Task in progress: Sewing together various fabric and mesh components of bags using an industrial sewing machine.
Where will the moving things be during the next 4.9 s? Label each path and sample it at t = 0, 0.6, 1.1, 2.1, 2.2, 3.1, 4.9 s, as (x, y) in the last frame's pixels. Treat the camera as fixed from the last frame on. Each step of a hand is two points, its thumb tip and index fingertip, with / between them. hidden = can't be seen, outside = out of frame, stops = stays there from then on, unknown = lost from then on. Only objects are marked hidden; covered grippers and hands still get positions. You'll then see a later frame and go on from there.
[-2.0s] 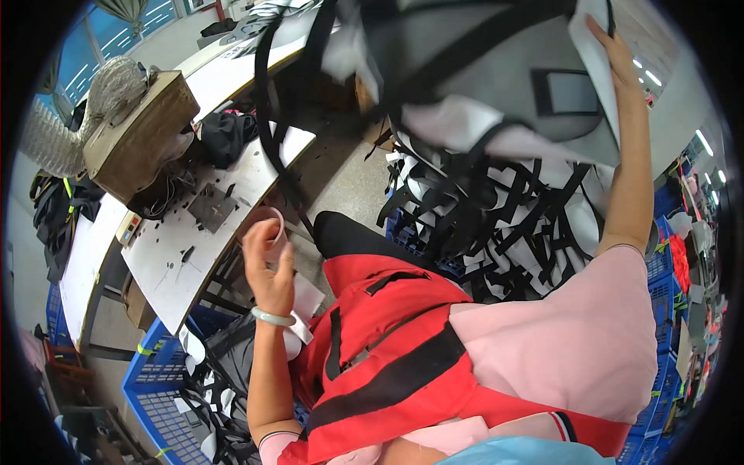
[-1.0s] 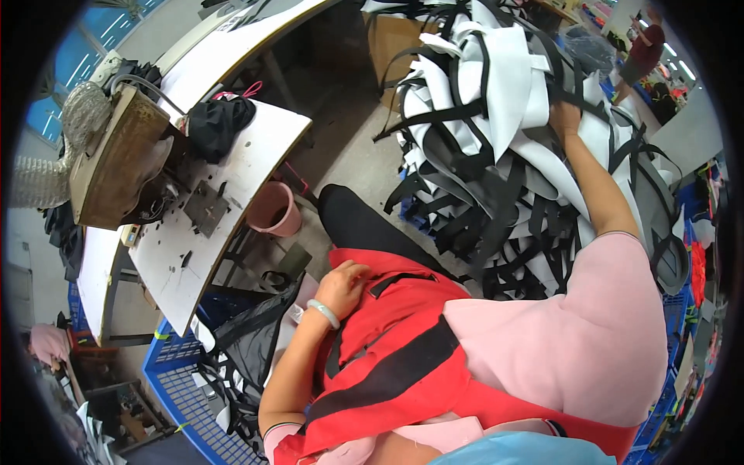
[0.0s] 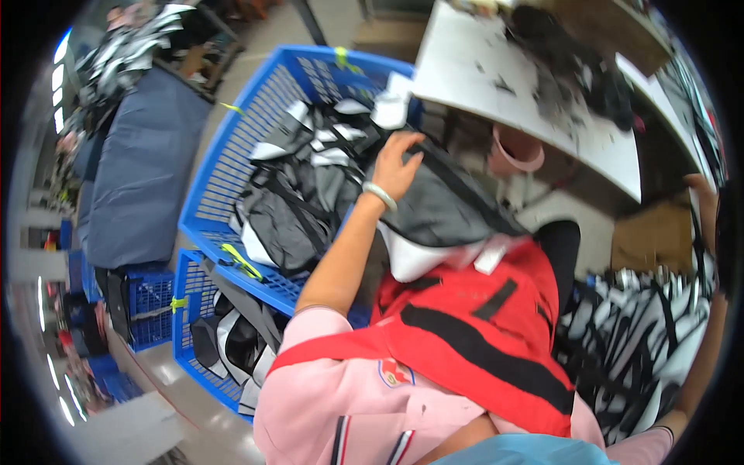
gray and white mesh bag panel with straps: (448, 212) (440, 202) (398, 223) (428, 194) (427, 190) (559, 181) (532, 167)
left hand: (413, 162)/(413, 146) (396, 190)/(395, 187) (480, 251)/(475, 247) (487, 252)/(478, 242) (493, 242)/(484, 233) (575, 124)/(570, 122) (554, 86)/(552, 81)

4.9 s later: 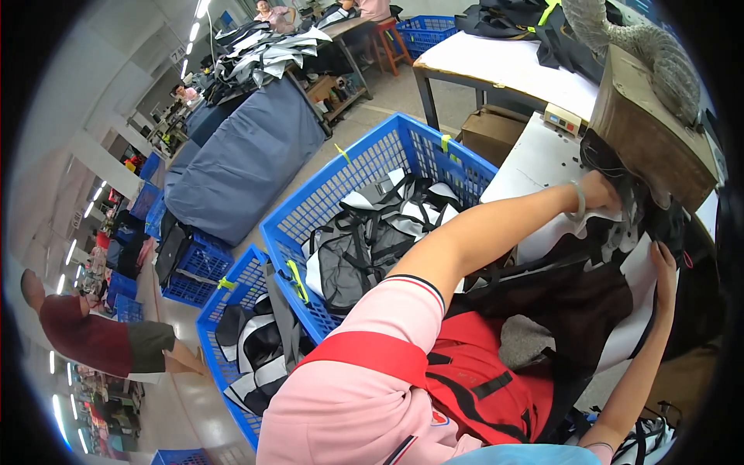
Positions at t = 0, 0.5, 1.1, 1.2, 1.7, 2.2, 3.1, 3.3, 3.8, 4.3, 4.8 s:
gray and white mesh bag panel with straps: (575, 291) (581, 384) (549, 380) (546, 378) (578, 360) (540, 358) (520, 413) (494, 383) (554, 393) (491, 370) (587, 403)
gray and white mesh bag panel with straps: hidden (528, 323) (510, 344) (508, 336) (520, 318) (425, 246) (466, 281) (464, 286) (466, 282) (453, 265) (491, 373)
left hand: (618, 217)/(619, 211) (537, 408)/(541, 404) (465, 288)/(474, 283) (473, 286)/(481, 278) (438, 290)/(433, 280) (350, 207)/(352, 205) (472, 367)/(467, 358) (466, 362)/(463, 353) (418, 363)/(438, 359) (472, 326)/(479, 313) (553, 359)/(558, 344)
right hand: (652, 249)/(647, 248) (583, 345)/(579, 339) (553, 358)/(551, 351) (551, 361)/(547, 354) (540, 359)/(542, 339) (545, 350)/(547, 347) (496, 381)/(502, 371) (497, 374)/(500, 366) (532, 349)/(538, 338) (492, 364)/(499, 353) (600, 423)/(620, 397)

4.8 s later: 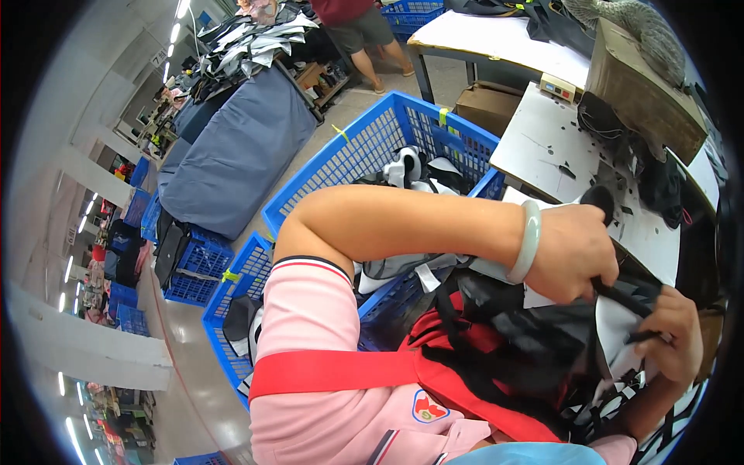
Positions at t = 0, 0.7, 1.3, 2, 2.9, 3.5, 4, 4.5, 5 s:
gray and white mesh bag panel with straps: (618, 343) (629, 284) (634, 267) (635, 260) (593, 314) hidden hidden hidden hidden
gray and white mesh bag panel with straps: (523, 325) (553, 241) (560, 223) (564, 218) (565, 297) hidden hidden hidden hidden
thin black binding offcut: hidden hidden hidden hidden hidden (621, 248) (551, 311) (566, 300) hidden
left hand: (582, 300)/(584, 285) (603, 205)/(600, 204) (614, 184)/(613, 182) (617, 168)/(617, 164) (586, 309)/(585, 302) (573, 269)/(580, 267) (556, 302)/(558, 299) (560, 307)/(560, 303) (553, 322)/(555, 318)
right hand: (635, 360)/(648, 333) (631, 250)/(635, 247) (638, 226)/(636, 228) (642, 209)/(643, 216) (607, 321)/(622, 305) unknown

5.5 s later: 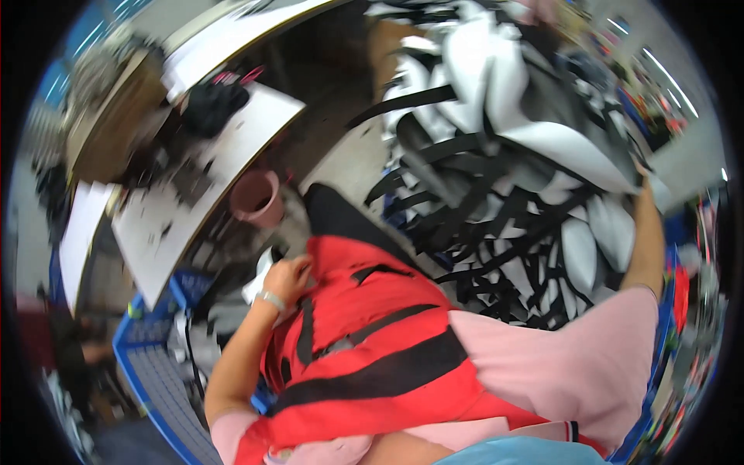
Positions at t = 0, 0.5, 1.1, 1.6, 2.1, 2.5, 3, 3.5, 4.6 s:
gray and white mesh bag panel with straps: hidden (243, 290) (209, 310) (222, 297) (211, 286) (280, 291) (255, 221) (244, 196) (266, 178)
gray and white mesh bag panel with straps: hidden hidden hidden hidden (204, 345) (210, 386) (217, 345) (196, 313) (202, 274)
left hand: (310, 269)/(311, 263) (334, 254)/(333, 249) (196, 319)/(186, 316) (212, 310)/(209, 307) (246, 274)/(246, 274) (207, 252)/(212, 243) (213, 201)/(215, 198) (191, 198)/(192, 196) (178, 170)/(178, 167)
right hand: (665, 138)/(662, 118) (392, 25)/(357, 16) (301, 296)/(286, 293) (309, 284)/(304, 283) (210, 272)/(191, 271) (236, 244)/(233, 206) (231, 178)/(236, 174) (207, 174)/(217, 170) (188, 159)/(197, 142)

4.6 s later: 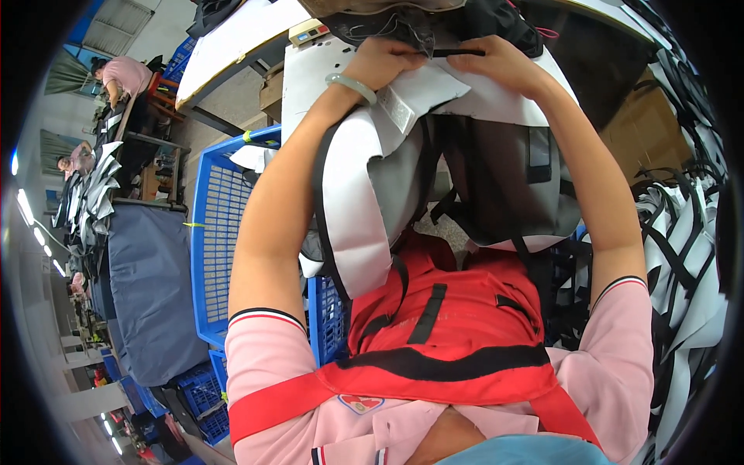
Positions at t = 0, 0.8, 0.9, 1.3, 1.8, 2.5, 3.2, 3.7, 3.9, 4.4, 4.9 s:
gray and white mesh bag panel with straps: (506, 151) (511, 216) (502, 223) (523, 189) (523, 226) (484, 234) (511, 159) (503, 144) (502, 141) (497, 140) (503, 139)
gray and white mesh bag panel with straps: (370, 186) (401, 270) (401, 285) (466, 248) (429, 189) (358, 289) (369, 229) (375, 209) (373, 208) (373, 209) (365, 196)
left hand: (422, 61)/(419, 56) (456, 152)/(465, 159) (457, 188)/(461, 190) (369, 194)/(387, 183) (366, 187)/(358, 190) (403, 186)/(418, 166) (431, 89)/(433, 85) (425, 72)/(425, 68) (421, 71)/(421, 65) (421, 67)/(421, 61) (389, 41)/(401, 49)
right hand: (452, 65)/(461, 51) (451, 258)/(411, 236) (443, 292)/(396, 277) (564, 217)/(562, 199) (555, 204)/(554, 199) (474, 216)/(474, 198) (486, 113)/(504, 110) (474, 88)/(478, 84) (467, 82)/(486, 85) (469, 76)/(471, 65) (480, 82)/(486, 71)

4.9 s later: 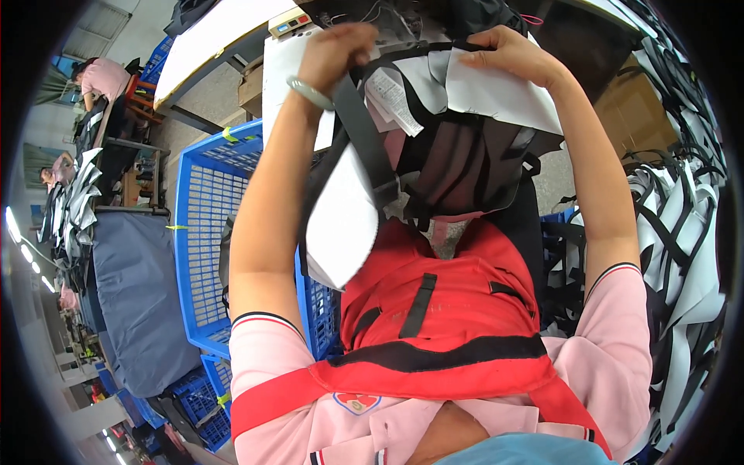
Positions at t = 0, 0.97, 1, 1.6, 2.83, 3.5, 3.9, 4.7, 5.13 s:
gray and white mesh bag panel with straps: (349, 186) (364, 197) (365, 197) (364, 189) (686, 376) hidden hidden hidden hidden
gray and white mesh bag panel with straps: hidden hidden hidden hidden (335, 218) (342, 226) (340, 232) (368, 228) (367, 231)
left hand: (369, 27)/(381, 35) (399, 58)/(395, 54) (400, 57)/(395, 53) (382, 45)/(384, 40) (383, 190)/(384, 189) (395, 198)/(393, 193) (399, 188)/(400, 184) (290, 202)/(291, 197) (294, 205)/(298, 184)
right hand: (463, 65)/(468, 55) (457, 58)/(463, 48) (458, 57)/(463, 43) (473, 47)/(477, 49) unknown

